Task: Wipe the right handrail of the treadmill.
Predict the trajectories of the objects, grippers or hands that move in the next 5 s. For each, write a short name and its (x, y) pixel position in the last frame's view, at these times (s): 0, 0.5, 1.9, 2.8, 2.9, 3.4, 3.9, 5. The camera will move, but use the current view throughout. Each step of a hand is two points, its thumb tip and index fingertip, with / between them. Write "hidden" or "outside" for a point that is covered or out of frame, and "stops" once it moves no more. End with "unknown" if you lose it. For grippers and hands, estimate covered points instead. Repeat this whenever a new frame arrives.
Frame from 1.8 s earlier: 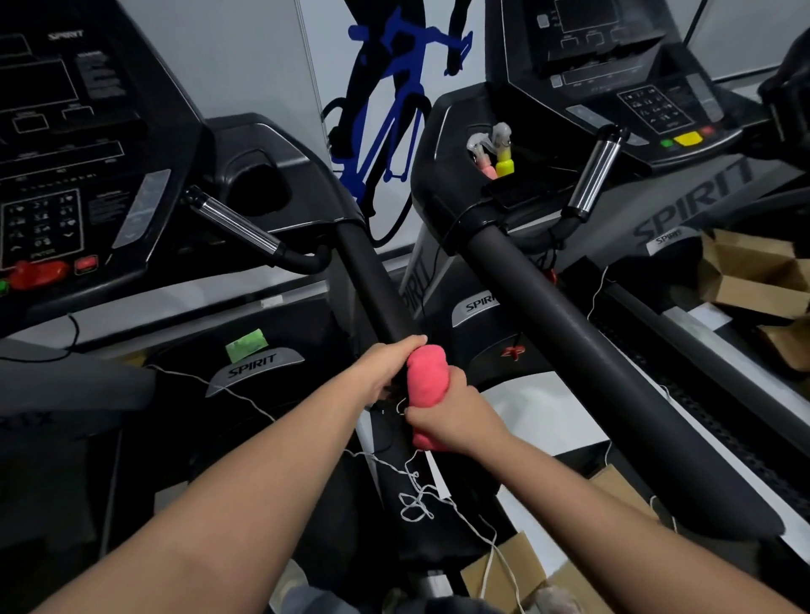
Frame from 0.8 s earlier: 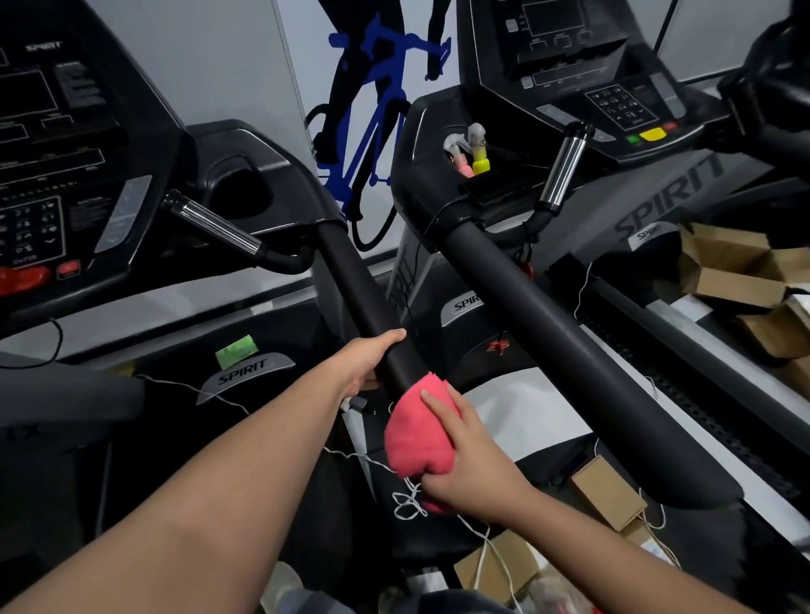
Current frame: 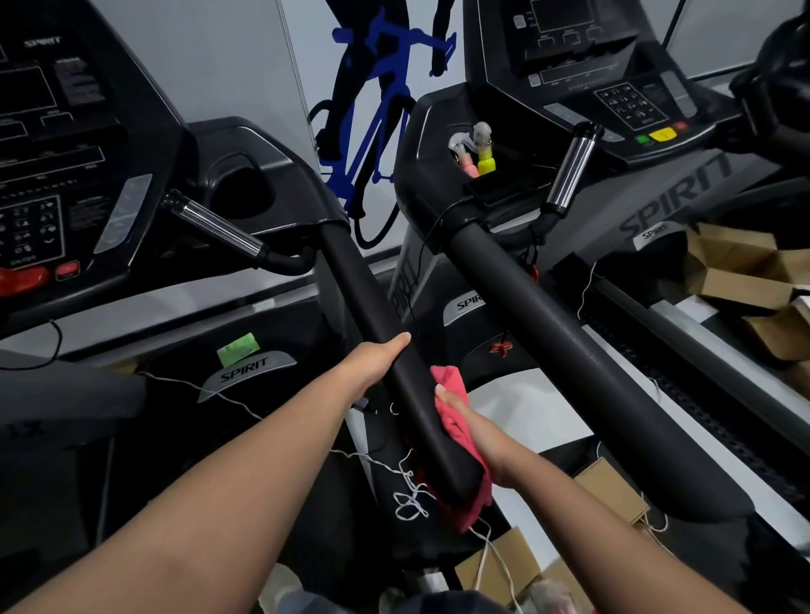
pink towel: (461, 441) (433, 409) (376, 298) (400, 397) (403, 428) (381, 379) (390, 345) (458, 442)
left hand: (409, 332)/(399, 355) (403, 329)/(390, 357) (404, 308)/(350, 277) (385, 364)/(434, 398) (383, 384)/(450, 408) (379, 339)/(419, 353) (428, 355)/(410, 323) (469, 498)/(486, 457)
right hand: (432, 386)/(418, 393) (420, 455)/(411, 382) (429, 329)/(413, 330) (351, 329)/(370, 330) (352, 328)/(370, 331) (347, 328)/(361, 342) (393, 287)/(394, 314) (358, 309)/(378, 318)

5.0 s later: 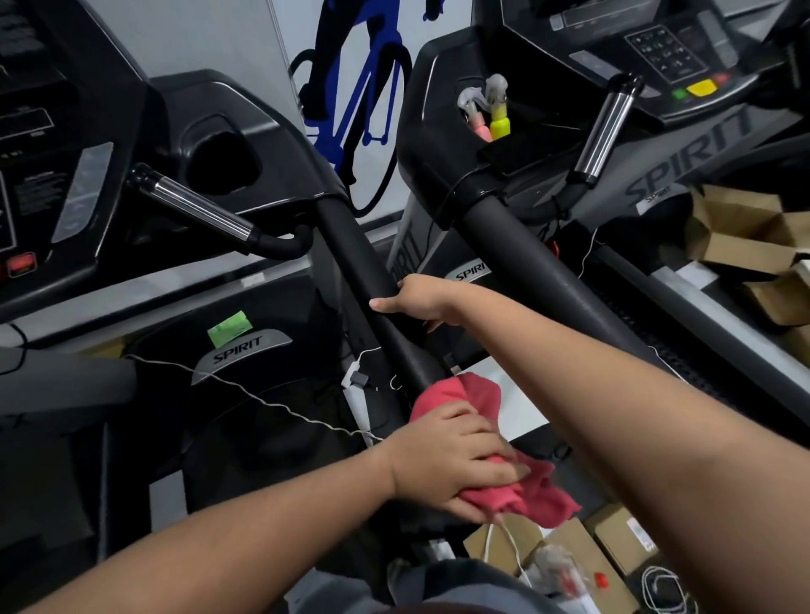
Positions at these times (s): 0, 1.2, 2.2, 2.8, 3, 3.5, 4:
pink towel: (487, 449) (426, 438) (337, 222) (406, 325) (388, 332) (384, 292) (334, 232)
left hand: (504, 513)/(518, 464) (401, 379)/(480, 411) (364, 234)/(316, 229) (422, 293)/(439, 294) (348, 272)/(350, 262) (331, 275)/(324, 259) (269, 265)/(262, 208)
right hand: (368, 301)/(389, 308) (369, 306)/(385, 316) (399, 292)/(386, 300) (415, 264)/(395, 266) (375, 339)/(381, 286) (355, 313)/(380, 246) (326, 258)/(349, 194)

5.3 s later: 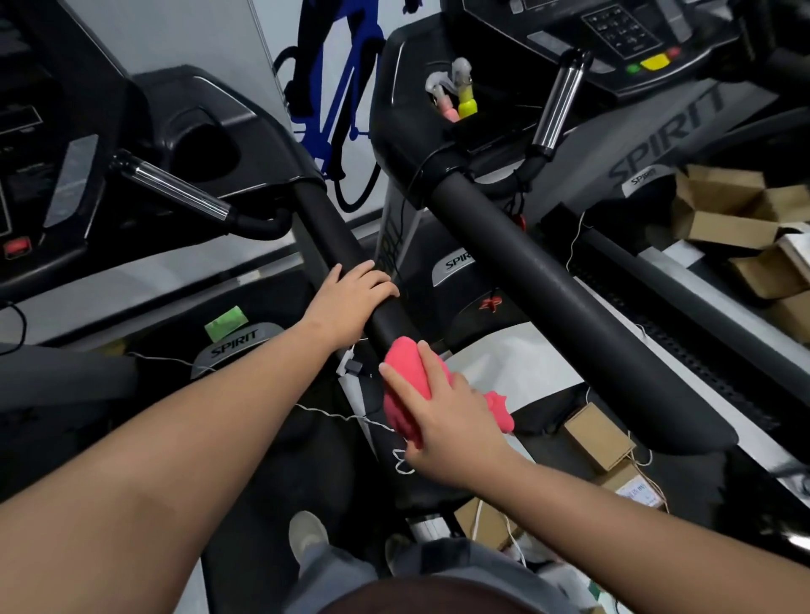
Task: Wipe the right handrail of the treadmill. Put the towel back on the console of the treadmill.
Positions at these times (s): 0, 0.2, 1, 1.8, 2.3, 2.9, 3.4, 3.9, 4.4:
pink towel: (424, 390) (426, 405) (388, 320) (307, 222) (348, 225) (223, 237) (10, 220) outside outside
left hand: (366, 316)/(400, 284) (368, 315)/(399, 285) (338, 298)/(361, 267) (263, 312)/(273, 311) (263, 292)/(273, 292) (177, 207)/(166, 213) outside outside outside
right hand: (411, 435)/(380, 360) (414, 439)/(396, 378) (364, 335)/(388, 280) (303, 240)/(294, 186) (325, 189)/(341, 200) (229, 220)/(238, 199) (23, 195)/(20, 160) outside outside

